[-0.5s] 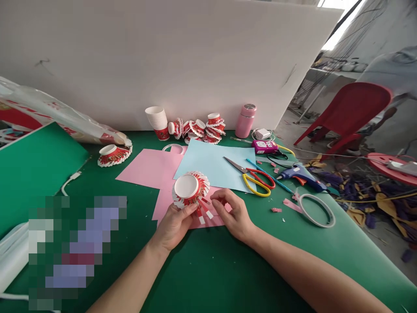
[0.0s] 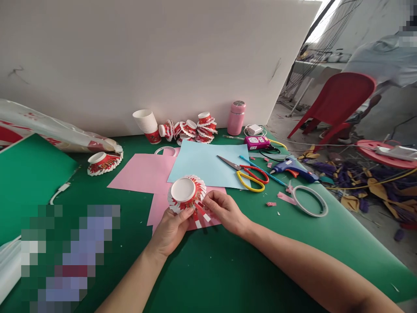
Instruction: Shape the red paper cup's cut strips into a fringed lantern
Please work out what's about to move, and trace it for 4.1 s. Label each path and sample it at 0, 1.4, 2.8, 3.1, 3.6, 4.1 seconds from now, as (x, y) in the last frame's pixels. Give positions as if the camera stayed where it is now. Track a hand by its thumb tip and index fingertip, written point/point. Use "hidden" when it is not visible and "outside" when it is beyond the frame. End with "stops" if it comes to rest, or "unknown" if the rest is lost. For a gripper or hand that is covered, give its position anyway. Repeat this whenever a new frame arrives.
red and white fringed paper cup: (187, 195) (191, 199) (188, 198) (186, 198) (186, 196) (178, 194)
left hand: (194, 205)/(195, 189) (198, 211)/(202, 195) (199, 213)/(201, 201) (196, 207)/(199, 196) (194, 205)/(195, 187) (188, 199)/(185, 185)
right hand: (204, 197)/(206, 206) (200, 208)/(195, 209) (202, 204)/(201, 205) (198, 206)/(198, 202) (197, 210)/(197, 201) (209, 203)/(203, 200)

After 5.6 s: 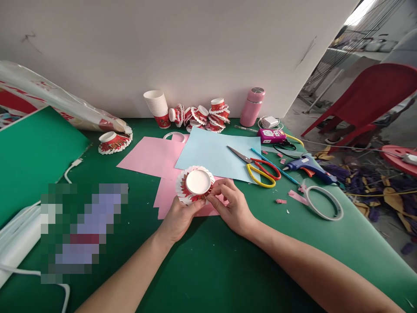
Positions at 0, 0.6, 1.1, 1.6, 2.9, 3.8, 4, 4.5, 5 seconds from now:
red and white fringed paper cup: (195, 186) (195, 186) (194, 185) (194, 185) (194, 185) (196, 186) (197, 185) (192, 181) (187, 181)
left hand: (207, 198)/(207, 183) (207, 197)/(207, 182) (204, 194)/(205, 181) (206, 197)/(206, 185) (206, 196)/(207, 185) (210, 197)/(211, 183) (211, 197)/(210, 184) (201, 193)/(201, 181) (198, 191)/(197, 181)
right hand: (209, 195)/(210, 200) (209, 194)/(209, 198) (209, 199)/(208, 200) (210, 197)/(211, 201) (208, 195)/(211, 201) (209, 193)/(214, 194) (209, 192)/(215, 192) (219, 187)/(215, 188) (214, 208)/(204, 199)

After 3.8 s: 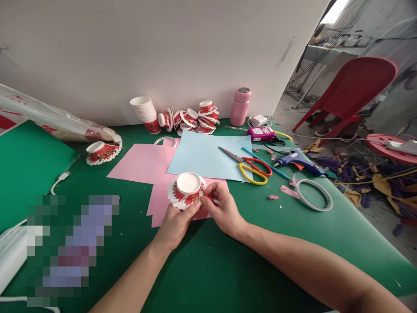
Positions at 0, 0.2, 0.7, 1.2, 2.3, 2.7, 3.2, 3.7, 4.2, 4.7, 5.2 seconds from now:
red and white fringed paper cup: (188, 190) (188, 189) (183, 186) (178, 186) (185, 189) (186, 191) (184, 191) (184, 190) (187, 192) (186, 190) (192, 191)
left hand: (202, 199)/(202, 186) (203, 200)/(202, 187) (193, 196)/(192, 184) (189, 195)/(188, 185) (196, 200)/(196, 179) (199, 202)/(201, 189) (198, 200)/(199, 188) (197, 200)/(198, 188) (202, 205)/(201, 193) (197, 202)/(196, 183) (200, 203)/(202, 182)
right hand: (200, 196)/(206, 196) (200, 195)/(207, 195) (210, 189)/(207, 191) (207, 210)/(195, 203) (205, 189)/(206, 192) (205, 189)/(206, 191) (201, 198)/(201, 191) (201, 201)/(200, 196) (201, 200)/(202, 199) (200, 196)/(203, 198) (202, 193)/(205, 179)

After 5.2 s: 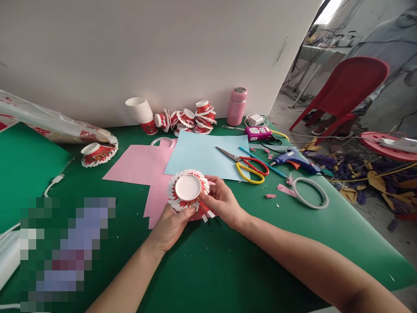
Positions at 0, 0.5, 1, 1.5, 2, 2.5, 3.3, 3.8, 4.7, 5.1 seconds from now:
red and white fringed paper cup: (188, 191) (183, 188) (185, 191) (185, 192) (183, 192) (184, 191) (176, 186) stops
left hand: (197, 203)/(198, 182) (193, 197)/(193, 181) (192, 200)/(193, 180) (192, 202)/(192, 181) (193, 203)/(190, 180) (194, 203)/(190, 181) (187, 192)/(185, 183) (189, 193)/(189, 184) (184, 193)/(183, 186) (184, 194)/(184, 188)
right hand: (199, 193)/(202, 179) (203, 194)/(203, 177) (200, 203)/(196, 201) (199, 200)/(196, 200) (199, 200)/(195, 200) (200, 200)/(196, 200) (200, 200)/(191, 195) (197, 201)/(191, 200) (205, 199)/(189, 199) (195, 206)/(186, 206)

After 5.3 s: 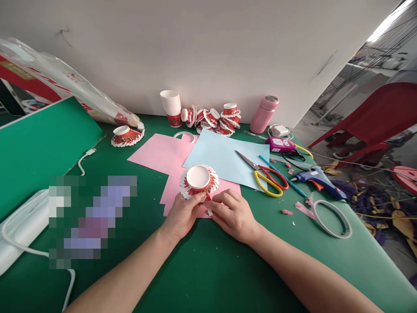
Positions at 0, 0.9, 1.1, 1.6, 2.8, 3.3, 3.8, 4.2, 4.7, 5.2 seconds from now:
red and white fringed paper cup: (199, 183) (200, 180) (200, 181) (201, 181) (205, 185) (205, 185) (204, 184) (212, 183) stops
left hand: (207, 191)/(207, 186) (209, 189)/(210, 186) (209, 190)/(209, 185) (210, 190)/(210, 186) (216, 196)/(215, 188) (214, 195)/(214, 187) (213, 193)/(212, 179) (215, 194)/(219, 192) (217, 199)/(217, 195) (216, 196)/(216, 189)
right hand: (211, 207)/(204, 204) (217, 202)/(210, 199) (217, 203)/(210, 197) (214, 204)/(209, 200) (216, 195)/(215, 200) (216, 193)/(217, 196) (221, 186)/(222, 180) (219, 190)/(218, 192) stops

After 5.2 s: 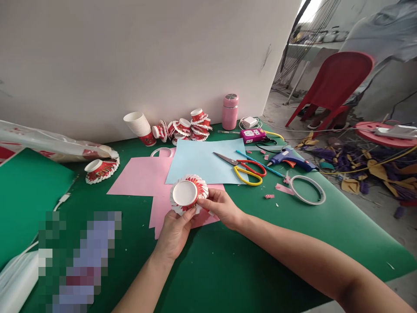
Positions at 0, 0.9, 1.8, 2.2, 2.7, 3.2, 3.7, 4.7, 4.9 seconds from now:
red and white fringed paper cup: (188, 195) (195, 191) (194, 229) (191, 229) (191, 227) (191, 231) (187, 228) stops
left hand: (197, 205)/(196, 197) (174, 197)/(190, 193) (200, 213)/(200, 216) (194, 212)/(191, 216) (187, 210)/(187, 217) (188, 216)/(192, 226) (185, 214)/(192, 221) (184, 214)/(186, 229) (185, 215)/(187, 228)
right hand: (196, 200)/(197, 201) (207, 187)/(211, 193) (201, 220)/(206, 220) (197, 210)/(193, 198) (190, 211)/(198, 211) (191, 216)/(198, 221) (195, 209)/(189, 210) (191, 218)/(191, 218) (192, 216)/(194, 218)

